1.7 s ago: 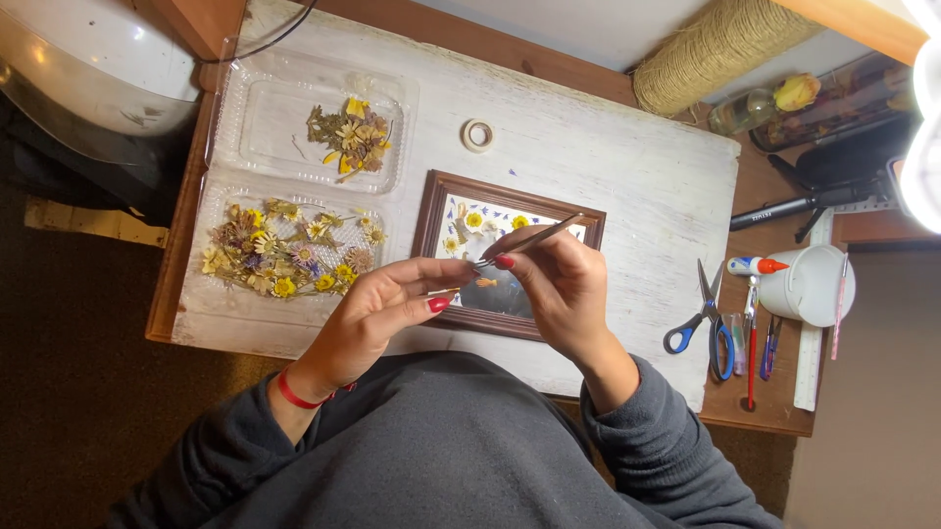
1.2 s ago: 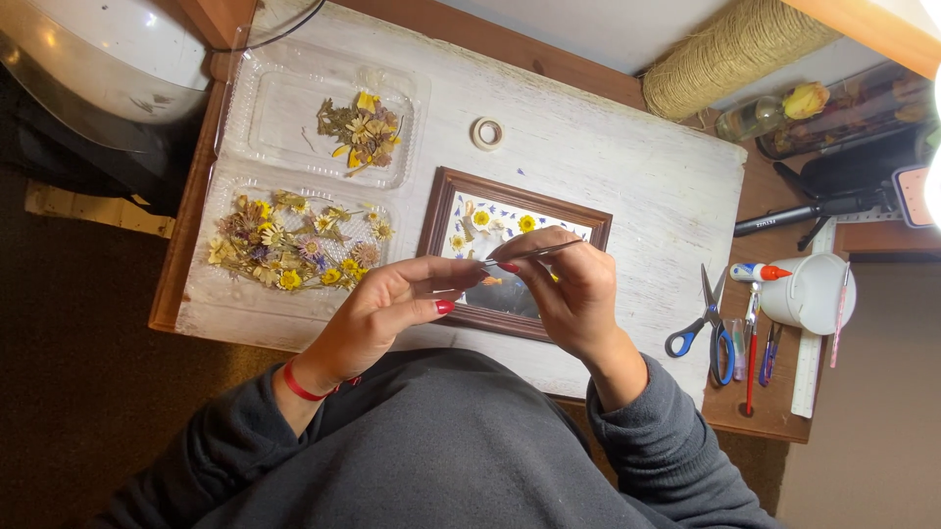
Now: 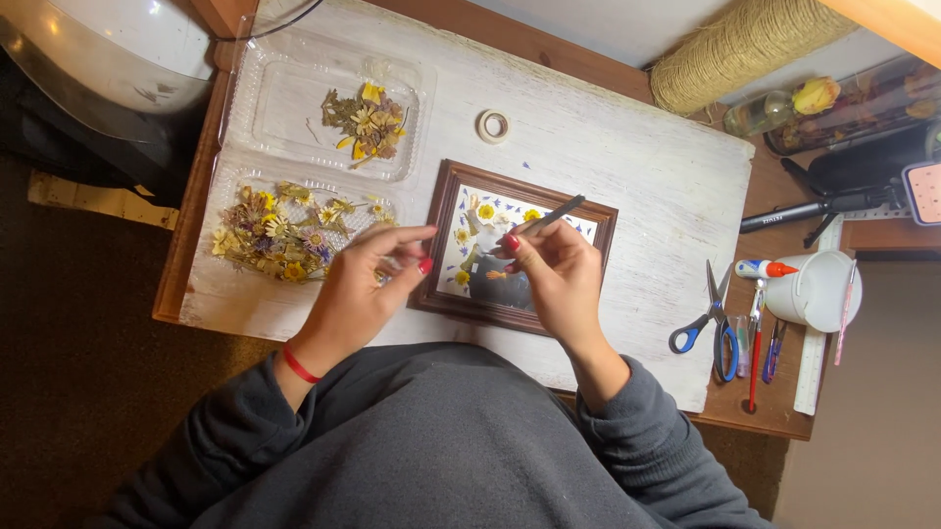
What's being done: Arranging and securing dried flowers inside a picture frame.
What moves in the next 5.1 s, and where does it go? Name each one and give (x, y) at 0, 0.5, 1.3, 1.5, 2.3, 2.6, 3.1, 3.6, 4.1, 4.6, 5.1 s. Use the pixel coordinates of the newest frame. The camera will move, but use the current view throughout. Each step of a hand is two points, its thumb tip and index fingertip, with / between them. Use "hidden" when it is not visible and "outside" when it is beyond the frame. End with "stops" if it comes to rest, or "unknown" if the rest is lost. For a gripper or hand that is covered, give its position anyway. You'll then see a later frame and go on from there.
metal tweezers: (543, 222) (508, 241) (504, 240) (503, 241) (503, 240) (503, 239) (503, 240) (500, 240) (551, 191) (573, 130) (558, 127)
left hand: (422, 266)/(435, 233) (424, 279)/(430, 266) (427, 279)/(442, 262) (436, 280)/(446, 261) (437, 280)/(452, 257) (438, 278)/(452, 257) (438, 278)/(452, 256) (438, 278)/(452, 257) (439, 281)/(450, 259) stops
right hand: (513, 241)/(514, 240) (490, 248)/(509, 237) (485, 248)/(504, 236) (485, 247)/(504, 237) (483, 248)/(504, 237) (483, 248)/(504, 237) (485, 248)/(504, 238) (480, 248)/(498, 239) (530, 204)/(537, 195) (558, 148)/(560, 144) (547, 146)/(551, 140)

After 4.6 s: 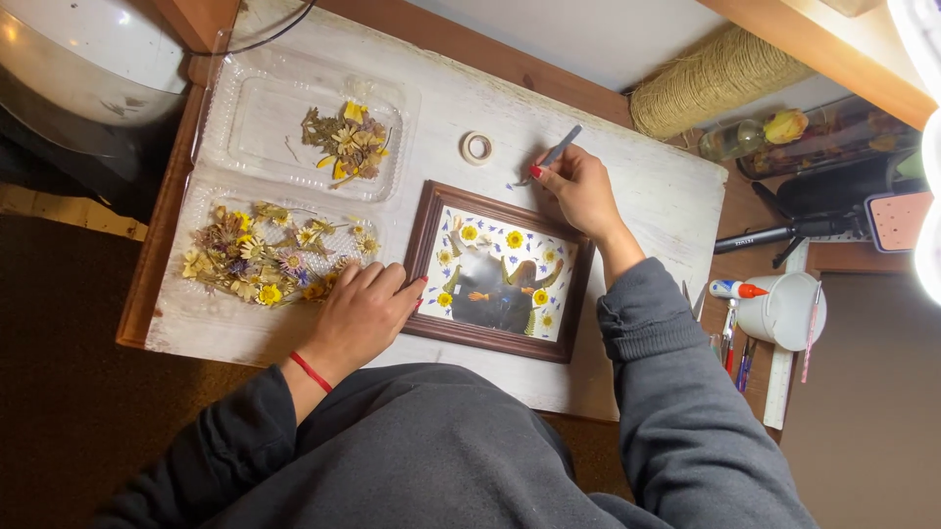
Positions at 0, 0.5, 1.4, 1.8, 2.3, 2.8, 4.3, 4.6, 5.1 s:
metal tweezers: (551, 154) (536, 151) (482, 247) (476, 251) (473, 252) (472, 251) (480, 261) (468, 258) (470, 256)
left hand: (414, 304)/(422, 283) (414, 306)/(421, 283) (407, 304)/(416, 283) (408, 304)/(416, 283) (416, 306)/(425, 283) (418, 310)/(429, 283) (425, 329)/(429, 276) (427, 327)/(429, 274) (424, 317)/(412, 256)
right hand: (537, 171)/(538, 167) (527, 169)/(531, 163) (467, 261)/(469, 259) (462, 264)/(471, 271) (457, 264)/(467, 266) (457, 263)/(464, 259) (467, 273)/(472, 271) (460, 270)/(466, 265) (458, 268)/(469, 266)

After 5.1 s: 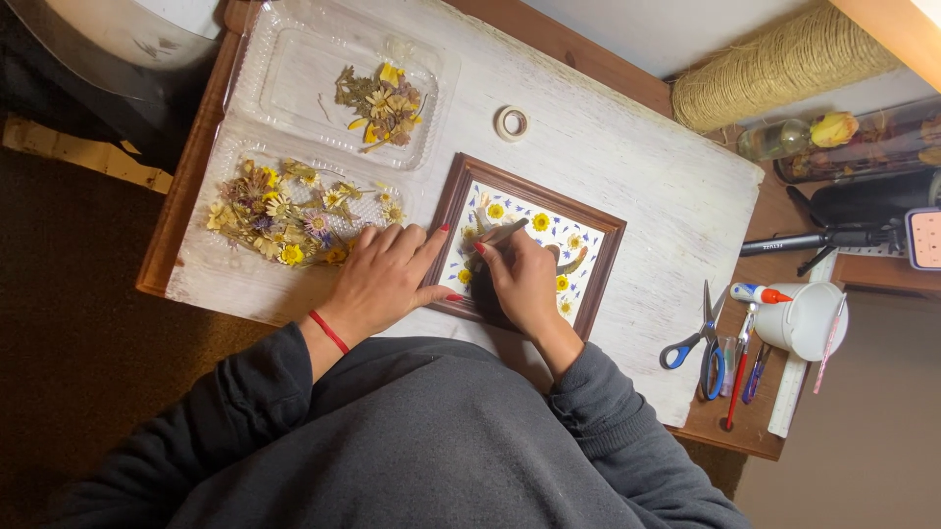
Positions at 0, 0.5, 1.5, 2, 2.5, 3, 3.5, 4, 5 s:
metal tweezers: (498, 235) (614, 148) (599, 154) stops
white tape roll: (512, 123) (512, 123) (508, 123) (458, 306) (399, 305) (395, 300) (395, 300) (395, 300) (466, 317)
left hand: (447, 293)/(440, 229) (427, 259)/(430, 226) (424, 252)/(428, 221) (450, 330)/(455, 293) (398, 332)/(386, 313) (394, 324)/(384, 304) (395, 326)/(386, 306) (392, 327)/(382, 309) (459, 345)/(456, 327)
right hand: (484, 247)/(495, 246) (600, 163)/(605, 166) (521, 148)/(520, 127) (473, 328)/(470, 307) (500, 269)/(504, 261) (484, 267)/(490, 263) (485, 267)/(492, 259) (561, 248)/(562, 244) (494, 328)/(497, 305)

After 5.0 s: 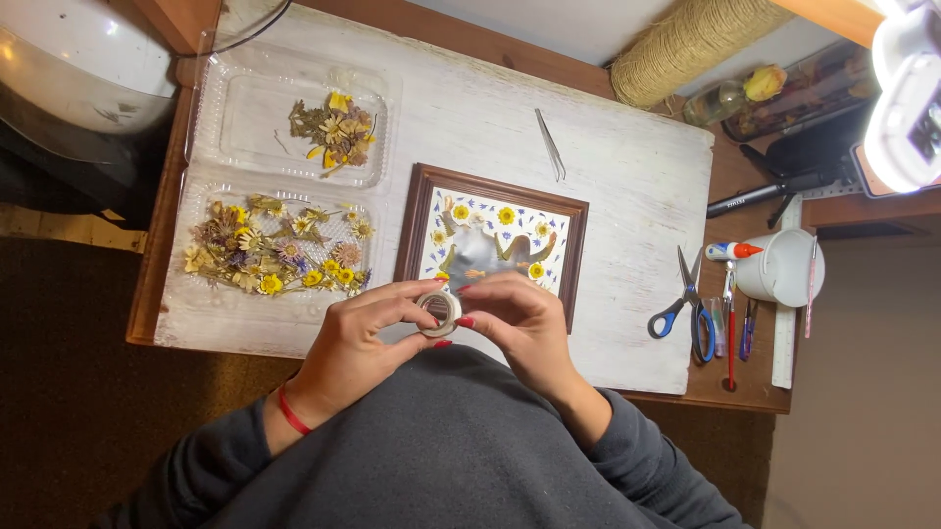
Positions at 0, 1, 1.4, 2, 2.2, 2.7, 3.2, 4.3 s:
white tape roll: (437, 313) (438, 316) (439, 323) (447, 322) (433, 308) (398, 283) (452, 320) (465, 345)
blue-handled scissors: (687, 303) (687, 303) (687, 303) (685, 304) (686, 306) (692, 299) (576, 330) (572, 337)
left hand: (436, 341)/(429, 324) (452, 346)/(455, 292) (449, 351)/(449, 300) (455, 354)/(456, 304) (438, 335)/(437, 288) (409, 309)/(404, 261) (456, 357)/(465, 300) (468, 388)/(485, 319)
right hand: (468, 320)/(467, 297) (463, 309)/(462, 299) (595, 206)/(603, 194) (659, 329)/(704, 312) (660, 338)/(709, 315) (678, 329)/(707, 296) (609, 363)/(588, 309) (613, 372)/(582, 317)

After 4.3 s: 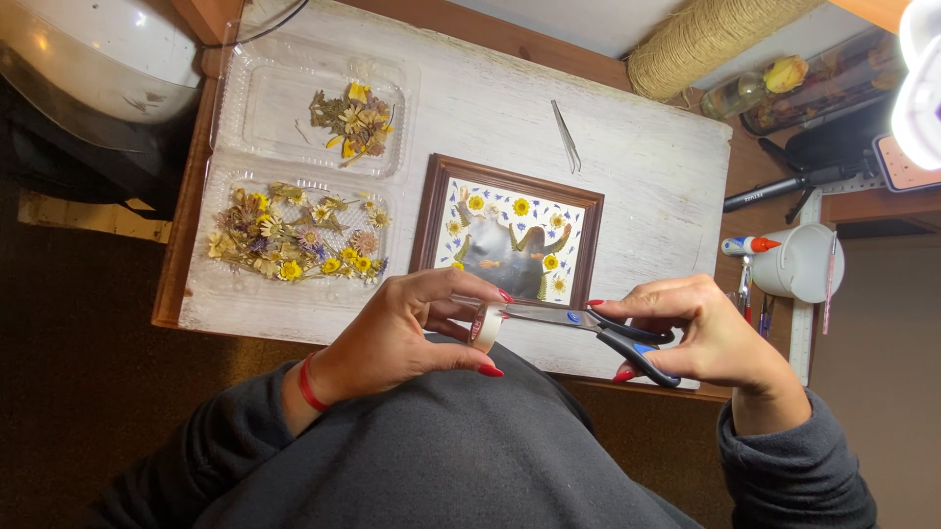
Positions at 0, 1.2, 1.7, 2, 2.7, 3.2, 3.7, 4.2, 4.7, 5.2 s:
white tape roll: (485, 328) (485, 316) (461, 146) (486, 116) (474, 117) (466, 118) stops
blue-handled scissors: (591, 323) (580, 333) (703, 276) (695, 284) (771, 291) stops
left hand: (486, 373)/(504, 305) (484, 348)/(495, 286) (476, 172)/(475, 136) (490, 143)/(492, 110) (519, 122)/(524, 101) (539, 271)/(573, 238) (534, 314)/(572, 278) (532, 305)/(567, 270) (530, 288)/(566, 261) (452, 240)/(474, 213)
right hand: (630, 362)/(599, 306) (609, 368)/(572, 313) (685, 308)/(715, 276) (681, 317)/(700, 291) (654, 261)/(657, 248) (600, 262)/(619, 247) (590, 303)/(609, 298) (592, 296)/(612, 300) (591, 274)/(616, 273) (662, 264)/(675, 265)

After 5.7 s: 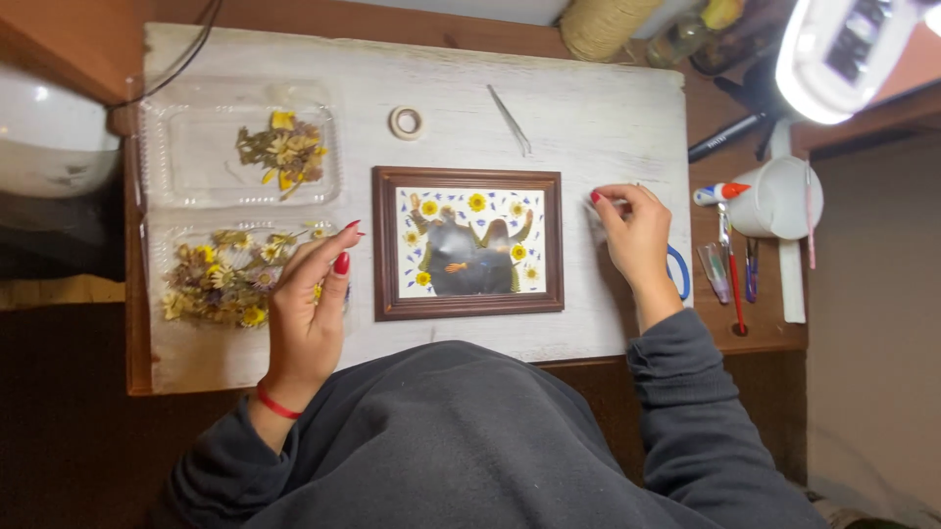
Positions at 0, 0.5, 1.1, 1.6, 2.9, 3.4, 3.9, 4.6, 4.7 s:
metal tweezers: (509, 119) (493, 115) (441, 184) (417, 205) (407, 205) (420, 192) (502, 113) (471, 185) (471, 197)
left hand: (344, 258)/(354, 231) (367, 285)/(364, 243) (409, 314)/(408, 261) (418, 317)/(409, 260) (413, 314)/(408, 263) (404, 307)/(407, 258) (401, 293)/(400, 251) (327, 248)/(393, 236) (329, 249)/(395, 233)
right hand: (597, 197)/(599, 192) (501, 137)/(515, 125) (440, 208)/(441, 202) (422, 219)/(424, 215) (412, 219)/(416, 215) (426, 208)/(423, 206) (499, 128)/(505, 129) (457, 202)/(451, 194) (454, 213)/(448, 203)

